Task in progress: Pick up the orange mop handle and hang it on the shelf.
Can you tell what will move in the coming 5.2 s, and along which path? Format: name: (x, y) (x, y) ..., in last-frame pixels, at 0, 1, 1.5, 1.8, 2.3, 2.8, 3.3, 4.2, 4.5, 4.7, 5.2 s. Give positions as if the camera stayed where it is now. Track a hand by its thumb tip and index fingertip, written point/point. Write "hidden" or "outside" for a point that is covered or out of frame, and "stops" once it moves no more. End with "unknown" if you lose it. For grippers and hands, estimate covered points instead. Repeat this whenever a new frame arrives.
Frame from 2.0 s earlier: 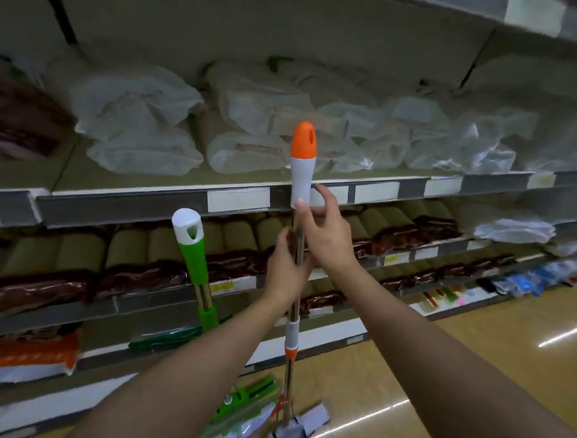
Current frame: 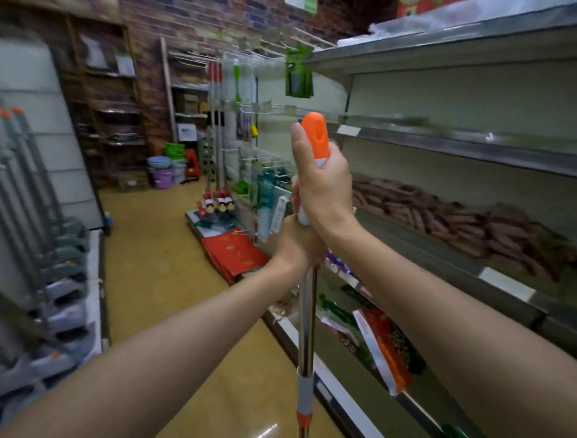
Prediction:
orange-tipped steel mop: (308, 289) (191, 187) (169, 161) (166, 146) (167, 136) (160, 128) (165, 122) (172, 113) (171, 110) (172, 108) (176, 102)
left hand: (314, 228)/(327, 229) (199, 172)/(191, 168) (174, 144)/(165, 138) (170, 135)/(165, 133) (170, 130)/(169, 126) (164, 129)/(164, 125) (170, 123)/(169, 113) (178, 118)/(180, 115) (178, 113)/(182, 111) (180, 111)/(182, 112) (183, 104)/(188, 105)
right hand: (293, 127)/(299, 155) (184, 111)/(187, 105) (155, 104)/(156, 101) (155, 100)/(158, 96) (159, 100)/(162, 98) (149, 101)/(156, 98) (162, 101)/(166, 99) (169, 98)/(176, 97) (171, 94)/(177, 93) (173, 94)/(178, 92) (177, 88)/(182, 85)

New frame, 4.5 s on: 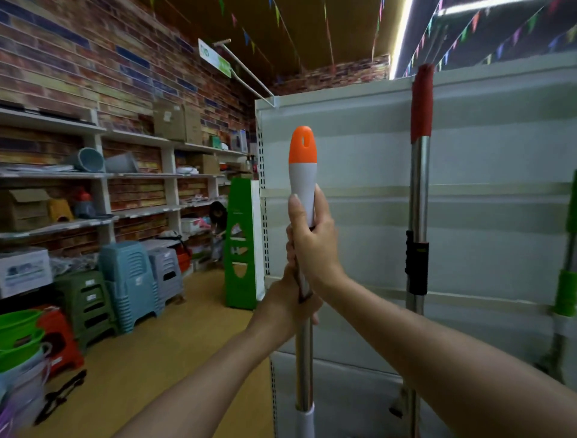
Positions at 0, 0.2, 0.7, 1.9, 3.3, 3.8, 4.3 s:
orange-tipped steel mop: (305, 294) (283, 275) (267, 238) (245, 181) (247, 175) (251, 182) (247, 176)
left hand: (325, 292)/(309, 268) (299, 276)/(290, 272) (283, 234)/(276, 230) (256, 162)/(246, 153) (257, 161)/(247, 153) (261, 166)/(256, 160) (257, 159)/(249, 149)
right hand: (291, 198)/(300, 186) (271, 194)/(285, 180) (253, 164)/(272, 149) (228, 102)/(236, 97) (230, 102)/(236, 99) (234, 110)/(241, 105) (229, 102)/(240, 96)

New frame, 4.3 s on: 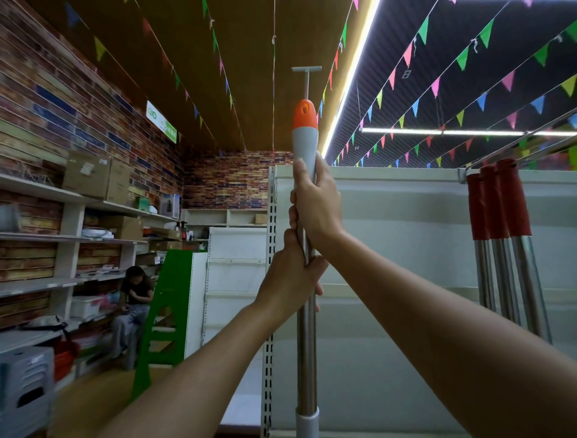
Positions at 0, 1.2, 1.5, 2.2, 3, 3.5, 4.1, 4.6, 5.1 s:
orange-tipped steel mop: (307, 275) (312, 303) (310, 304) (302, 303) (301, 355) (300, 403) (299, 427) (294, 418) (304, 402)
left hand: (329, 249)/(313, 232) (322, 272)/(312, 242) (321, 271)/(310, 241) (310, 305)/(299, 260) (308, 329)/(297, 290) (312, 420)/(306, 398) outside/(304, 432) outside/(294, 417) (315, 435)/(305, 414)
right hand: (296, 159)/(301, 153) (300, 190)/(302, 186) (302, 203)/(303, 186) (297, 220)/(303, 213) (299, 309)/(306, 283) (292, 397)/(301, 370) (294, 401)/(302, 373) (292, 397)/(297, 369) (301, 392)/(304, 365)

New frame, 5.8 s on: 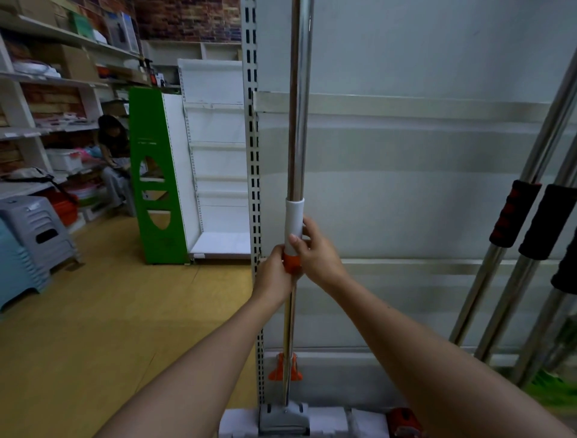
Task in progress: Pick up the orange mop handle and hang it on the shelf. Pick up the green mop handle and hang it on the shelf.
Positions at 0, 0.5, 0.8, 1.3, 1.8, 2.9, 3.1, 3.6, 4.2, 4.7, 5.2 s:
orange-tipped steel mop: (293, 235) (294, 238) (295, 256) stops
left hand: (300, 260)/(295, 247) (309, 271)/(287, 237) (301, 309)/(270, 255) (300, 317)/(279, 262) (451, 394)/(436, 334) unknown
right hand: (291, 233)/(294, 212) (289, 243)/(299, 213) (298, 288)/(317, 256) (317, 306)/(334, 274) (555, 388)/outside unknown

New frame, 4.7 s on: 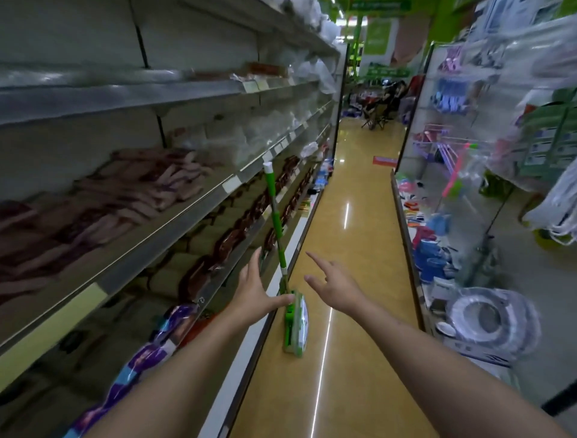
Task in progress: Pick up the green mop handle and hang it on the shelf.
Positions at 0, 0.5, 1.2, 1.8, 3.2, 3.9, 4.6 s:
green mop with white tip: (281, 256) (281, 256) (281, 256) (275, 254) (252, 340) hidden hidden
left hand: (297, 295)/(260, 244) (311, 212)/(280, 193) (288, 190)/(263, 185) (286, 197)/(280, 195) (314, 242)/(327, 231) unknown
right hand: (304, 270)/(307, 246) (308, 193)/(306, 178) (272, 181)/(271, 171) (276, 185)/(272, 178) (341, 210)/(312, 196) unknown

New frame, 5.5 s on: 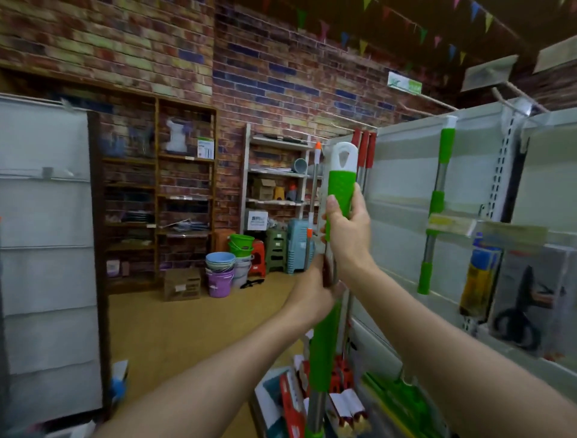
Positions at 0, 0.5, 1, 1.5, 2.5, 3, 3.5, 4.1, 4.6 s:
green mop with white tip: (329, 294) (318, 249) (345, 229) (380, 215) (393, 184) (395, 184) (398, 185) (408, 196) (416, 202)
left hand: (344, 276)/(338, 258) (330, 238)/(333, 225) (357, 223)/(357, 214) (391, 208)/(388, 203) (404, 172)/(399, 169) (403, 173)/(398, 170) (406, 170)/(401, 168) (414, 175)/(412, 173) (425, 176)/(428, 171)
right hand: (329, 195)/(342, 178) (322, 187)/(338, 175) (353, 177)/(369, 169) (387, 166)/(389, 166) (399, 128)/(396, 133) (400, 132)/(401, 133) (402, 128)/(401, 131) (415, 137)/(419, 140) (420, 146)/(427, 142)

